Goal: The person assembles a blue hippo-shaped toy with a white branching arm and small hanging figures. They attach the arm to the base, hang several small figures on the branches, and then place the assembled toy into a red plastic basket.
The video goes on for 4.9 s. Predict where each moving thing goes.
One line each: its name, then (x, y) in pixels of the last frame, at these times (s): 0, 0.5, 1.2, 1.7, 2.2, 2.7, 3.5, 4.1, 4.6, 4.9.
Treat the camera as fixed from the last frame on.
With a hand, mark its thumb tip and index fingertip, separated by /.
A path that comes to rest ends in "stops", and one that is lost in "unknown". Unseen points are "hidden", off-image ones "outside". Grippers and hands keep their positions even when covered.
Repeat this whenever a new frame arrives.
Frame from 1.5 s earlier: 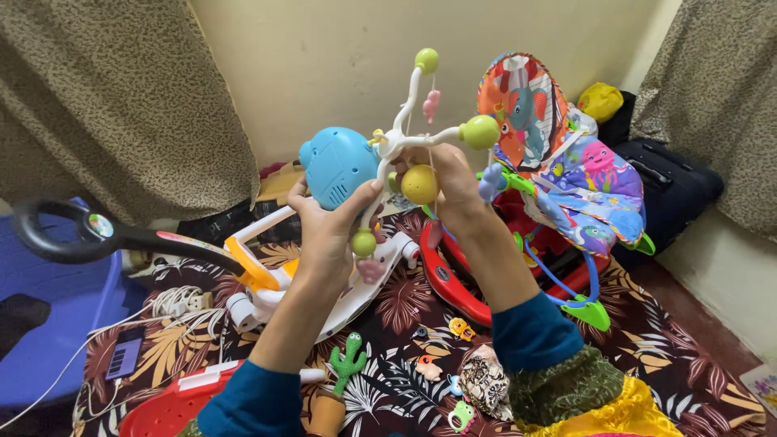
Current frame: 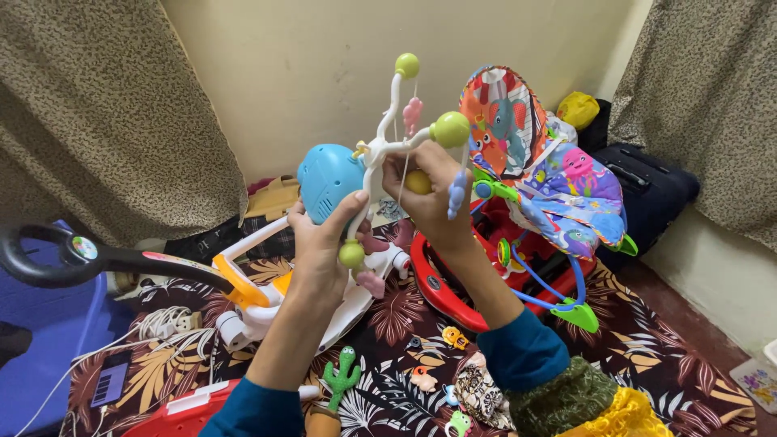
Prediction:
blue hippo mobile with white branching arm: (342, 180) (343, 184) (334, 166) (327, 166) (316, 167) (343, 216) (380, 292) (370, 303) (350, 279) (347, 258)
crumpled patterned cloth: (482, 391) (482, 391) (482, 391) (482, 391) (482, 391) (482, 391) (493, 330) (456, 325) (436, 258) (420, 196)
peach duck figure with orange ring: (422, 379) (422, 379) (422, 379) (422, 379) (422, 379) (422, 379) (422, 379) (428, 362) hidden hidden
left hand: (360, 196)/(322, 189) (357, 202)/(356, 200) (350, 197)/(298, 118) (341, 197)/(289, 127) (342, 197)/(277, 138) (366, 237)/(313, 206) (396, 307)/(358, 285) (387, 320)/(350, 295) (367, 298)/(325, 272) (364, 282)/(322, 242)
right hand: (383, 166)/(392, 155) (390, 175)/(390, 164) (385, 219)/(379, 218) (430, 160)/(414, 165) (398, 214)/(403, 211) (460, 276)/(461, 265) (482, 364)/(485, 344) (436, 367)/(428, 345) (456, 287)/(456, 283) (454, 244)/(451, 237)

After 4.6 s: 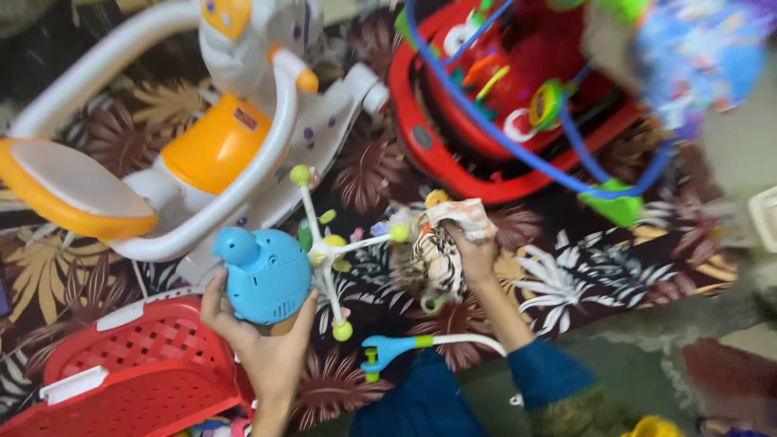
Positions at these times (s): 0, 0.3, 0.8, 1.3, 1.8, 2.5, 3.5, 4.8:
blue hippo mobile with white branching arm: (277, 272) (256, 311) (258, 367) (286, 405) (255, 368) (196, 375) (210, 380) hidden
crumpled patterned cloth: (442, 249) (449, 261) outside outside outside outside hidden hidden
peach duck figure with orange ring: hidden hidden hidden hidden (330, 411) outside outside outside
left hand: (312, 297)/(220, 275) (302, 341)/(177, 300) (249, 420)/(202, 332) outside/(247, 364) (251, 417)/(173, 324) outside/(90, 351) (231, 435)/(89, 342) unknown
right hand: (450, 228)/(449, 217) (482, 226)/(473, 196) (381, 360)/(374, 287) outside/(398, 434) (548, 430)/(541, 417) outside outside outside/(399, 369)

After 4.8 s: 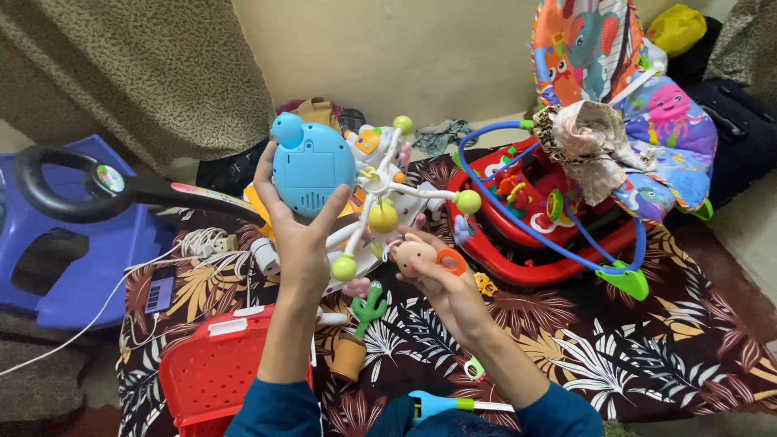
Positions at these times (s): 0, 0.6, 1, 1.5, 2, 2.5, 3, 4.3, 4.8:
blue hippo mobile with white branching arm: (322, 170) (312, 150) (324, 141) (315, 142) (317, 141) (319, 143) (323, 142) (327, 152) (334, 150)
peach duck figure with orange ring: (421, 259) (412, 262) (403, 269) (399, 273) (390, 308) (382, 316) (381, 306) (379, 290) (382, 290)
left hand: (349, 187)/(274, 135) (327, 163)/(265, 129) (341, 154)/(276, 119) (333, 155)/(266, 120) (334, 154)/(268, 119) (338, 153)/(268, 117) (341, 154)/(273, 118) (343, 163)/(279, 138) (352, 159)/(289, 135)
right hand: (418, 258)/(408, 232) (405, 266)/(387, 239) (394, 272)/(382, 246) (419, 264)/(400, 238) (384, 274)/(368, 266) (370, 280)/(365, 266) (374, 275)/(361, 249) (378, 260)/(368, 258) (383, 263)/(376, 264)

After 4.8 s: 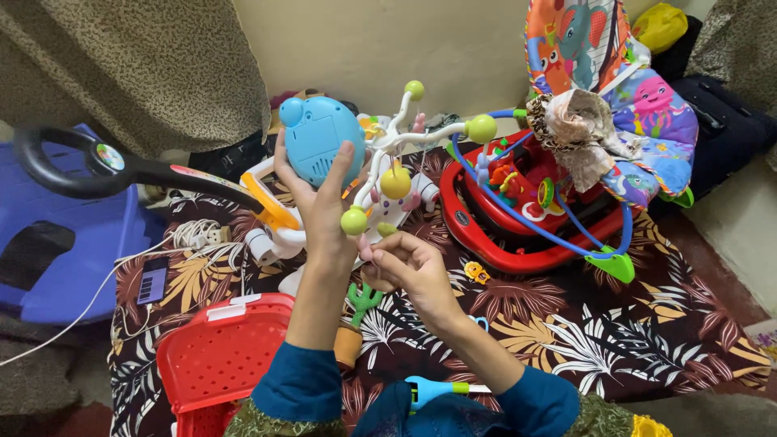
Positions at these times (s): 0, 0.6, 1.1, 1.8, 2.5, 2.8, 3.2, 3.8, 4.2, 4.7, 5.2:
blue hippo mobile with white branching arm: (331, 142) (308, 147) (314, 143) (324, 143) (328, 136) (301, 133) (296, 139) (295, 142) (304, 140) (317, 142) (305, 142)
peach duck figure with orange ring: (379, 279) (388, 277) (394, 272) (393, 280) (393, 282) (393, 283) (389, 287) (382, 265) (384, 266) (370, 279) (325, 256)
left hand: (349, 149)/(287, 128) (328, 149)/(264, 148) (335, 138)/(259, 140) (346, 145)/(276, 146) (355, 138)/(276, 135) (328, 137)/(245, 136) (322, 144)/(243, 140) (330, 149)/(240, 138) (338, 150)/(247, 130) (348, 160)/(263, 119) (334, 152)/(254, 108)
right hand: (379, 252)/(373, 254) (382, 253)/(379, 238) (394, 251)/(390, 241) (392, 255)/(400, 236) (395, 239)/(395, 231) (388, 249)/(383, 244) (389, 262)/(379, 250) (388, 258)/(386, 258) (416, 244)/(422, 223) (445, 175)/(443, 155) (416, 224)/(405, 226)

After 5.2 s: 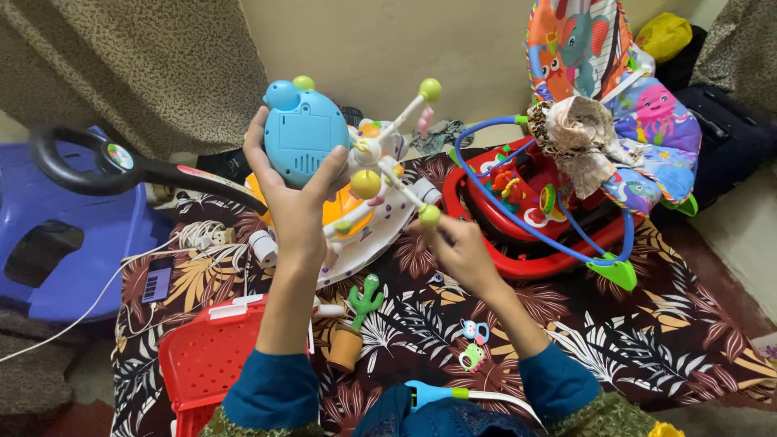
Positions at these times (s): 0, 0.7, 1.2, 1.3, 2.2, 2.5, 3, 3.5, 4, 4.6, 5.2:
blue hippo mobile with white branching arm: (314, 141) (316, 145) (343, 162) (343, 163) (339, 165) (342, 184) (358, 240) (360, 258) (343, 220) (319, 188) (368, 204)
peach duck figure with orange ring: (330, 254) (373, 286) (373, 303) (374, 301) (364, 289) (387, 243) (393, 254) (403, 259) (400, 240) (386, 282) (403, 293)
blue owl figure with ring: (476, 331) (476, 331) (476, 331) (476, 331) (476, 331) (476, 331) (476, 331) (432, 257) (438, 174) (485, 160) (441, 229)
left hand: (343, 151)/(265, 106) (346, 172)/(279, 103) (352, 202)/(338, 119) (351, 205)/(338, 122) (349, 201)/(323, 122) (357, 207)/(322, 154) (371, 262)/(335, 226) (372, 278)/(339, 246) (358, 243)/(318, 204) (339, 212)/(285, 161) (380, 215)/(357, 173)
right hand: (421, 226)/(410, 227) (483, 204)/(451, 199) (419, 212)/(430, 172) (415, 215)/(418, 171) (467, 170)/(456, 166) (471, 240)/(472, 242) (459, 339)/(459, 323) (439, 340)/(443, 323) (426, 246)/(430, 225) (450, 219)/(457, 196) (417, 246)/(412, 206)

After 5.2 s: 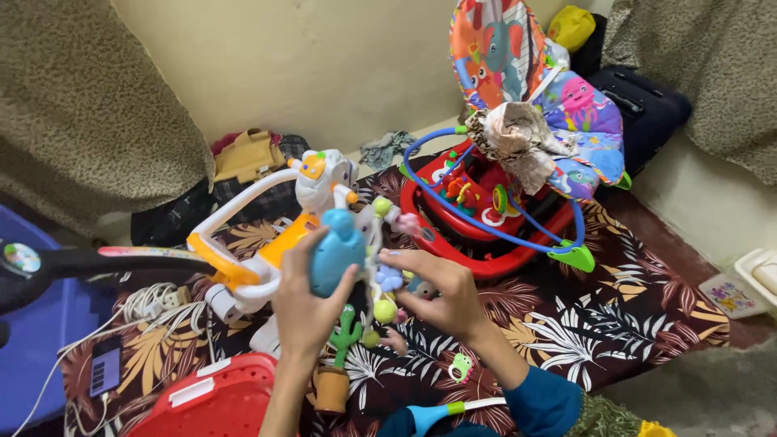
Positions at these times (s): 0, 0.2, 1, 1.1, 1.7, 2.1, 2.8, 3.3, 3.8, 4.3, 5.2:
blue hippo mobile with white branching arm: (340, 259) (359, 257) (361, 257) (360, 258) (366, 257) (366, 253) (364, 250) (360, 250) (366, 252) (367, 252) (351, 249)
peach duck figure with orange ring: (395, 344) (405, 374) (359, 367) (361, 376) (372, 360) (387, 368) (378, 356) (387, 353) (395, 370) (388, 372) (364, 357)
left hand: (354, 267)/(322, 230) (371, 276)/(337, 222) (370, 290)/(371, 275) (367, 288)/(368, 277) (377, 289)/(369, 273) (377, 288)/(368, 270) (374, 282)/(367, 270) (370, 283)/(364, 270) (372, 282)/(367, 273) (373, 279)/(372, 269) (362, 271)/(359, 252)
right hand: (398, 292)/(386, 255) (397, 295)/(384, 266) (399, 287)/(386, 269) (396, 289)/(382, 275) (393, 284)/(381, 269) (395, 282)/(393, 243) (400, 276)/(411, 240) (394, 275)/(400, 259) (409, 285)/(386, 272) (391, 282)/(386, 269) (402, 289)/(390, 261)

